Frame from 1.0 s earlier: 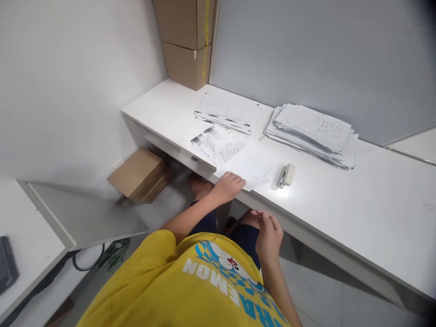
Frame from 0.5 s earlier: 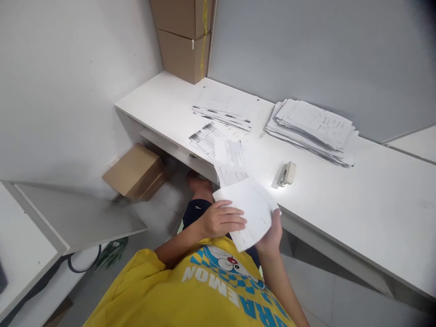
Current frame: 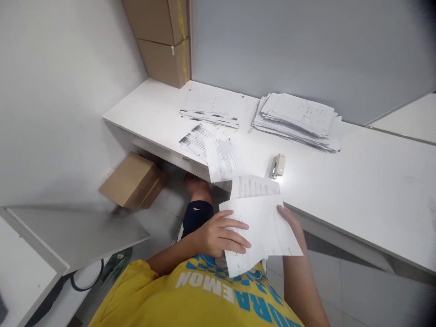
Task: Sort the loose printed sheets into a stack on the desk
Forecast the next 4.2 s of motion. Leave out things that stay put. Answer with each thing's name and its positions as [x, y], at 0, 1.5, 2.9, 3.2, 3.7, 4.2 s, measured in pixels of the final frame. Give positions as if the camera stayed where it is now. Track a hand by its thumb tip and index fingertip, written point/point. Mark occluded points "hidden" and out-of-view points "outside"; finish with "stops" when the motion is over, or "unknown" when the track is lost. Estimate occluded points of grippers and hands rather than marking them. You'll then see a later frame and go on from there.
white sheaf with faint print: [259, 227] [365, 221] [336, 189] [325, 194] [301, 197] [303, 199]
left hand: [238, 251]/[242, 254] [284, 208]/[303, 211] [275, 177]/[274, 168] [276, 172]/[273, 166] [259, 179]/[257, 166] [257, 175]/[257, 160]
right hand: [279, 207]/[270, 203] [365, 242]/[332, 220] [331, 194]/[334, 190] [330, 194]/[328, 190] [311, 213]/[314, 206] [315, 218]/[321, 218]

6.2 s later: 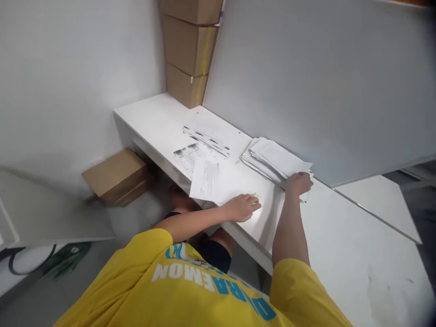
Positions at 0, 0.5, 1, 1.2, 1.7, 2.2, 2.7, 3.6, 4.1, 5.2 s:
printed sheet with black bands: [187, 157] [187, 157] [185, 158] [184, 158] [173, 156] [200, 175] [213, 193] [232, 190] [232, 204] [266, 243]
white sheet with text: [207, 180] [207, 180] [207, 180] [206, 179] [209, 196] [214, 205] hidden hidden hidden hidden
left hand: [251, 212]/[258, 207] [235, 217]/[249, 204] [189, 166]/[181, 153] [182, 164]/[182, 156] [161, 161]/[165, 161] [185, 188]/[194, 178] [198, 203]/[207, 202] [216, 171]/[216, 162] [208, 182]/[205, 183] [237, 212]/[252, 206]

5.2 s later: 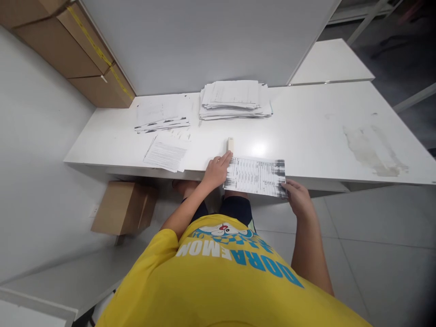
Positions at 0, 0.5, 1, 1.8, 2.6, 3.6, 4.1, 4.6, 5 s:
printed sheet with black bands: [255, 176] [256, 175] [252, 102] [230, 97] stops
sheaf with dense lines of text: [166, 154] [166, 154] [166, 154] [166, 154] [185, 170] [204, 180] [207, 182] [212, 189] [230, 187]
left hand: [224, 169]/[231, 156] [223, 166]/[231, 158] [230, 163]/[232, 146] [233, 164]/[235, 149] [188, 183]/[198, 179] [178, 181]/[175, 166] [178, 184]/[178, 167] [175, 184]/[177, 167] [159, 171]/[149, 157]
right hand: [279, 184]/[278, 182] [283, 180]/[283, 178] [277, 111]/[276, 110] [261, 134]/[267, 128] [209, 211]/[208, 206] [220, 187]/[221, 188] [222, 192]/[223, 194] [226, 195]/[226, 197] [246, 191]/[246, 191]

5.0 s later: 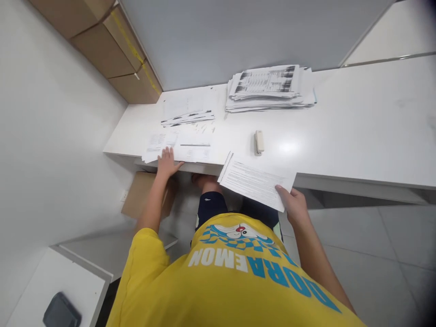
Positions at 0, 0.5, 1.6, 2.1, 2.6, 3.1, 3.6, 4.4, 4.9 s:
sheaf with dense lines of text: [258, 181] [265, 177] [282, 170] [286, 167] [292, 163] [284, 84] [258, 70] stops
sheets with a dark stripe and blank back: [194, 148] [194, 148] [194, 148] [194, 148] [194, 148] [194, 148] [194, 148] [196, 133] [203, 128]
cream stapler: [259, 142] [259, 142] [259, 142] [254, 137] [253, 137] [251, 140] [250, 136] [249, 130] [249, 130]
left hand: [182, 161]/[173, 147] [238, 177]/[230, 168] [242, 150]/[246, 144] [254, 153]/[259, 148] [253, 153]/[258, 145] [250, 155]/[254, 147] [246, 150]/[252, 144] [218, 129]/[207, 127] [214, 128]/[210, 130]
right hand: [276, 187]/[274, 187] [288, 177]/[285, 176] [312, 174]/[309, 167] [315, 167]/[309, 161] [330, 160]/[324, 156] [319, 82]/[318, 77] unknown

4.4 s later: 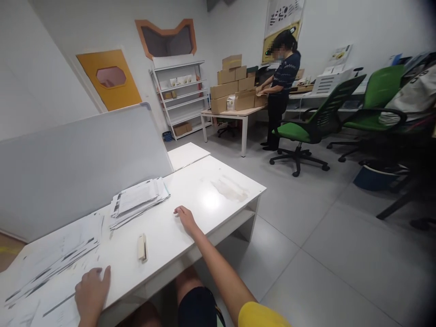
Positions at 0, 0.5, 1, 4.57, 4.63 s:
sheets with a dark stripe and blank back: [67, 302] [71, 292] [81, 282] hidden outside
left hand: [109, 267]/[100, 269] [99, 272]/[100, 275] [81, 272]/[68, 287] unknown

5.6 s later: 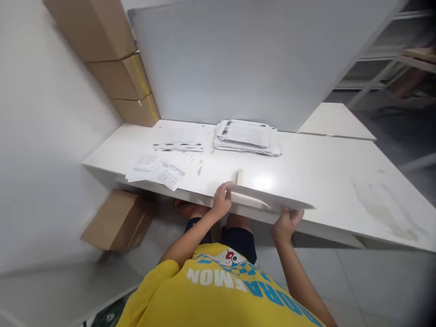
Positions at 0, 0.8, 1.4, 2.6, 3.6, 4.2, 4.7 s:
sheets with a dark stripe and blank back: [267, 197] [260, 190] [247, 204] [270, 206] [261, 214] [261, 206] [267, 207]
left hand: [230, 190]/[233, 185] [229, 187]/[229, 184] [221, 204]/[217, 196] [240, 185]/[246, 180] [239, 186]/[243, 182] [238, 186]/[243, 182] [239, 188]/[242, 185]
right hand: [282, 207]/[288, 208] [280, 203]/[281, 197] [271, 218]/[276, 207] [299, 225]/[299, 212] [287, 223]/[286, 211] [286, 219]/[287, 207] [287, 221]/[289, 209]

